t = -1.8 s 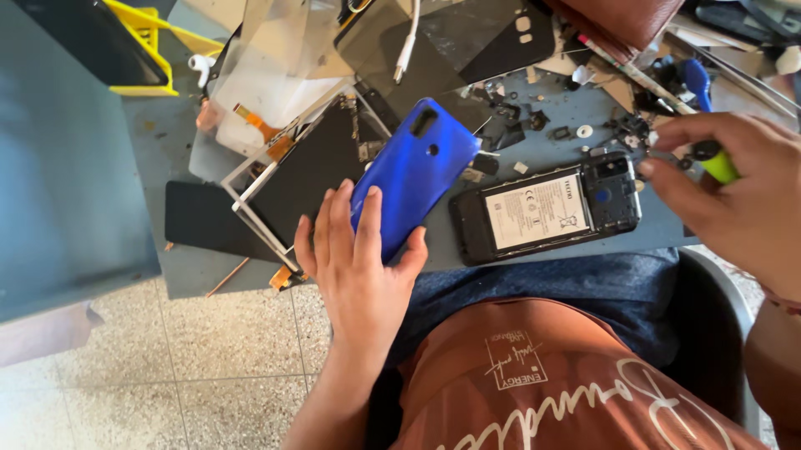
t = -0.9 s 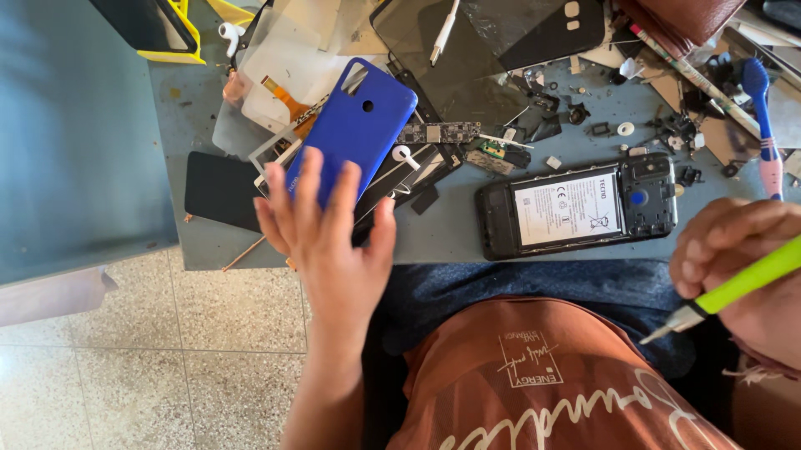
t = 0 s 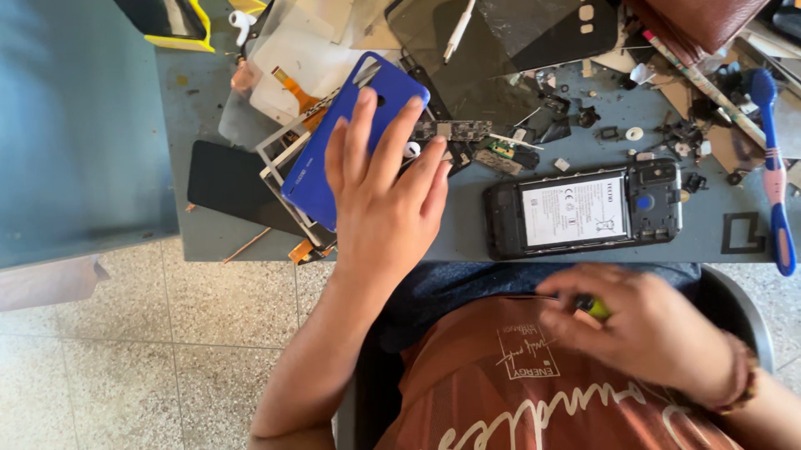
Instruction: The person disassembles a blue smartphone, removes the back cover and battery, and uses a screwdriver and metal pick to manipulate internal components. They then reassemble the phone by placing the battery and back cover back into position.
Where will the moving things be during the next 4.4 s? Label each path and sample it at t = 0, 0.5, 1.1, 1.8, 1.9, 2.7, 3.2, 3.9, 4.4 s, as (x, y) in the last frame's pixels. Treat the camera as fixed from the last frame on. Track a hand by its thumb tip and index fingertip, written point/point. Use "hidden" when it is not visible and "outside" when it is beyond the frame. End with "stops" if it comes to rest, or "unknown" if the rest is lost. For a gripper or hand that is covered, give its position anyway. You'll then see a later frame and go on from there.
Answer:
blue phone back cover: (350, 140) (350, 140) (350, 140) (452, 168) (454, 172) (476, 170) stops
green-handled screwdriver: (596, 306) (596, 300) (607, 308) (604, 312) (601, 310) (698, 309) (738, 297) (684, 262) (675, 259)
narrow circuit board: (452, 130) (452, 130) (527, 133) (608, 159) (607, 143) (647, 205) (626, 209) (624, 201) (619, 201)
left hand: (445, 165)/(440, 145) (492, 150)/(487, 130) (532, 153)/(520, 131) (621, 180)/(606, 153) (618, 168)/(602, 144) (621, 226)/(617, 202) (600, 237)/(605, 218) (600, 231)/(603, 213) (593, 230)/(598, 213)
right hand: (544, 319)/(540, 287) (573, 308)/(558, 281) (586, 320)/(568, 286) (580, 325)/(565, 292) (579, 323)/(565, 289) (724, 295)/(678, 289) (710, 279)/(709, 271) (634, 235)/(657, 235) (626, 232)/(647, 231)

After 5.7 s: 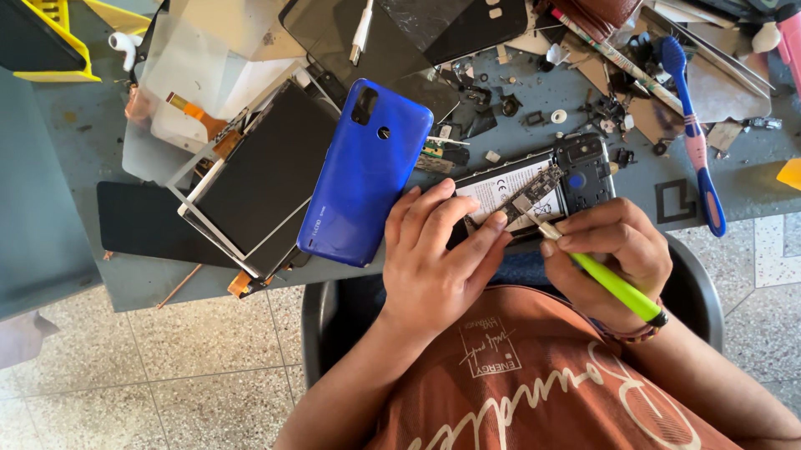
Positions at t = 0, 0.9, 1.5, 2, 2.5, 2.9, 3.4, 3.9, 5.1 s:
green-handled screwdriver: (603, 275) (599, 274) (658, 256) (737, 271) (649, 164) (590, 134) (533, 131) (746, 128) (737, 225)
narrow circuit board: (526, 199) (520, 202) (521, 204) (527, 211) (523, 211) (521, 208) (519, 217) (536, 199) (536, 199)
small round black component: (511, 105) (511, 105) (511, 105) (511, 105) (511, 105) (511, 105) (511, 105) (511, 105) (569, 189)
left hand: (503, 234)/(499, 219) (499, 236)/(494, 223) (501, 239)/(491, 214) (510, 252)/(492, 222) (505, 252)/(491, 224) (499, 249)/(487, 224) (489, 255)/(485, 235) (495, 180)/(495, 154) (568, 206)/(572, 177)
right hand: (549, 239)/(575, 244) (543, 239)/(569, 242) (615, 236)/(618, 239) (773, 221)/(707, 268) (585, 173)/(603, 150) (547, 151)/(568, 124) (506, 146)/(511, 115) (722, 140)/(672, 152) (725, 234)/(731, 220)

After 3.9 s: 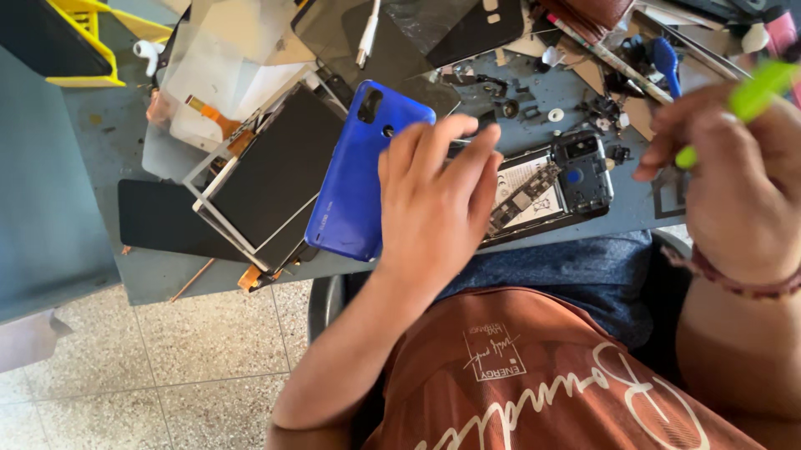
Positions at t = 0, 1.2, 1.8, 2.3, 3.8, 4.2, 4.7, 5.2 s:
green-handled screwdriver: (745, 103) (742, 208) (732, 261) (712, 258) (696, 269) (628, 257) (624, 227) (577, 227)
small round black component: (509, 109) (563, 169) (570, 199) (581, 209) (563, 230) (557, 231) (543, 223) (535, 226)
left hand: (493, 163)/(493, 135) (565, 183)/(567, 151) (575, 219)/(579, 178) (564, 228)/(597, 188) (550, 244)/(560, 213) (546, 243)/(549, 223) (550, 241)/(538, 208) (546, 237)/(523, 213)
right hand: (719, 114)/(671, 131) (730, 218)/(735, 203) (717, 265)/(729, 239) (668, 246)/(698, 229) (626, 225)/(622, 218) (575, 228)/(577, 218) (586, 205)/(582, 204) (548, 232)/(548, 204)

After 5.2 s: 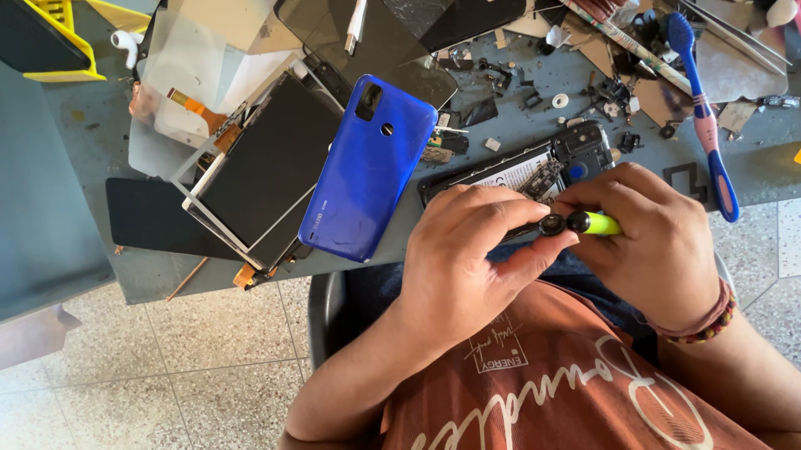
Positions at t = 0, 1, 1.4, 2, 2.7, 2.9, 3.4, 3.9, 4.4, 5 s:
green-handled screwdriver: (601, 224) (794, 183) outside (787, 58) (774, 261) (708, 301) (659, 304) (685, 272) (708, 247) (690, 292)
small round black component: (552, 225) (506, 219) (521, 244) (536, 261) (522, 226) (521, 227) (529, 239) (535, 244) (540, 250) (540, 249)
long metal tweezers: (731, 32) (731, 32) (731, 32) (724, 40) (678, 192) (656, 267) (654, 283) (661, 253) (660, 242) (666, 274)
left hand: (566, 240)/(538, 212) (524, 234)/(491, 208) (537, 259)/(514, 238) (552, 292)/(526, 257) (542, 246)/(506, 220) (539, 243)/(505, 223) (531, 245)/(511, 234) (533, 248)/(518, 238) (543, 262)/(519, 249) (544, 261)/(520, 247)
right hand: (566, 229)/(567, 197) (722, 160)/(724, 158) (753, 87)/(761, 75) (750, 71)/(754, 68) (702, 245)/(727, 228) (627, 261)/(664, 245) (586, 271)/(622, 252) (596, 243)/(631, 238) (610, 248)/(640, 240) (605, 262)/(642, 247)

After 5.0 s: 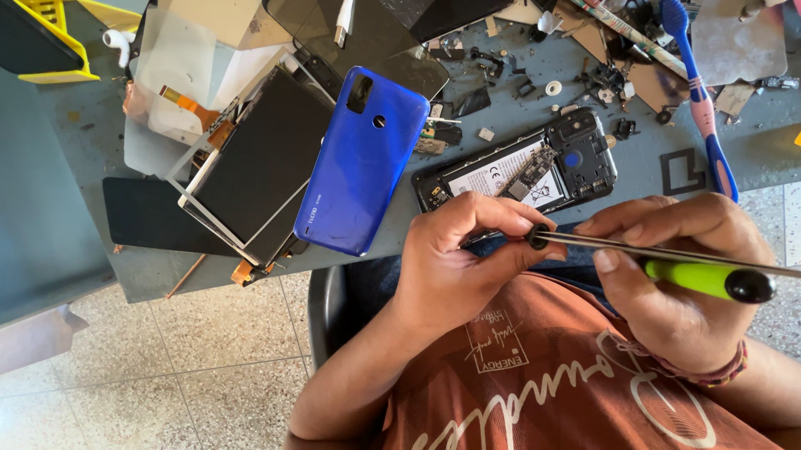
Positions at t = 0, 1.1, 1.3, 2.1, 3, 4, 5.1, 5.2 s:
green-handled screwdriver: (696, 276) (711, 274) (713, 256) (718, 317) (738, 262) outside (740, 131) (752, 188)
narrow circuit board: (528, 176) (528, 176) (528, 176) (528, 176) (528, 176) (528, 176) (528, 176) (518, 190)
small round black component: (538, 236) (546, 240) (547, 240) (552, 247) (565, 261) hidden (484, 118) (484, 118)
long metal tweezers: (670, 255) (678, 255) (676, 242) (684, 282) (696, 251) (743, 155) (641, 140) (641, 140)
left hand: (543, 249)/(518, 235) (549, 258)/(527, 234) (552, 259)/(532, 237) (549, 268)/(543, 238) (558, 275)/(567, 247) (498, 114)/(500, 90) (506, 232)/(504, 208) (505, 242)/(500, 222)
right hand: (606, 247)/(644, 231) (617, 250)/(654, 240) (617, 249)/(650, 239) (622, 279)/(659, 249) (639, 254)/(670, 241) (750, 153)/(727, 148) (693, 148)/(713, 158) (714, 205)/(714, 179)

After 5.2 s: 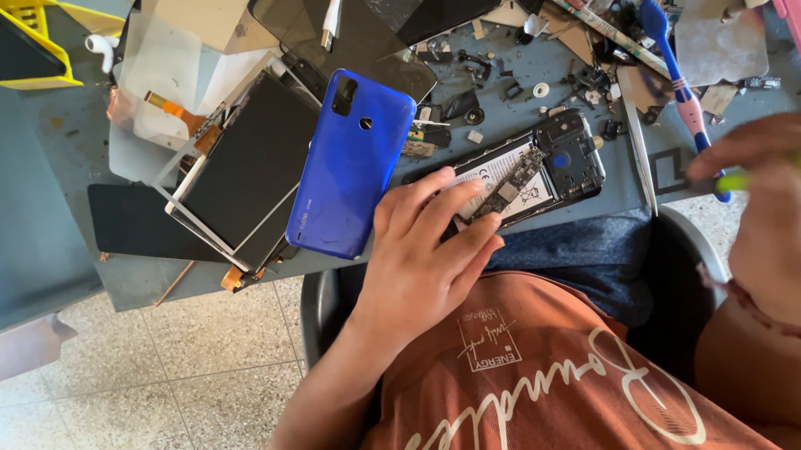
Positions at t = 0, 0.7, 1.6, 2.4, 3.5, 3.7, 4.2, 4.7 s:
green-handled screwdriver: (738, 183) (658, 206) (632, 234) (613, 233) (547, 231) (562, 233) (585, 238) (596, 257)
left hand: (496, 242)/(491, 222) (470, 238)/(460, 216) (430, 251)/(420, 243) (485, 279)/(476, 263) (425, 234)/(423, 221) (430, 243)/(428, 229) (469, 269)/(464, 252) (469, 270)/(467, 256)
right hand: (702, 201)/(702, 175) (638, 213)/(655, 179) (641, 244)/(643, 218) (626, 237)/(619, 214) (536, 234)/(560, 210) (558, 245)/(578, 216) (589, 245)/(603, 217) (593, 263)/(619, 240)

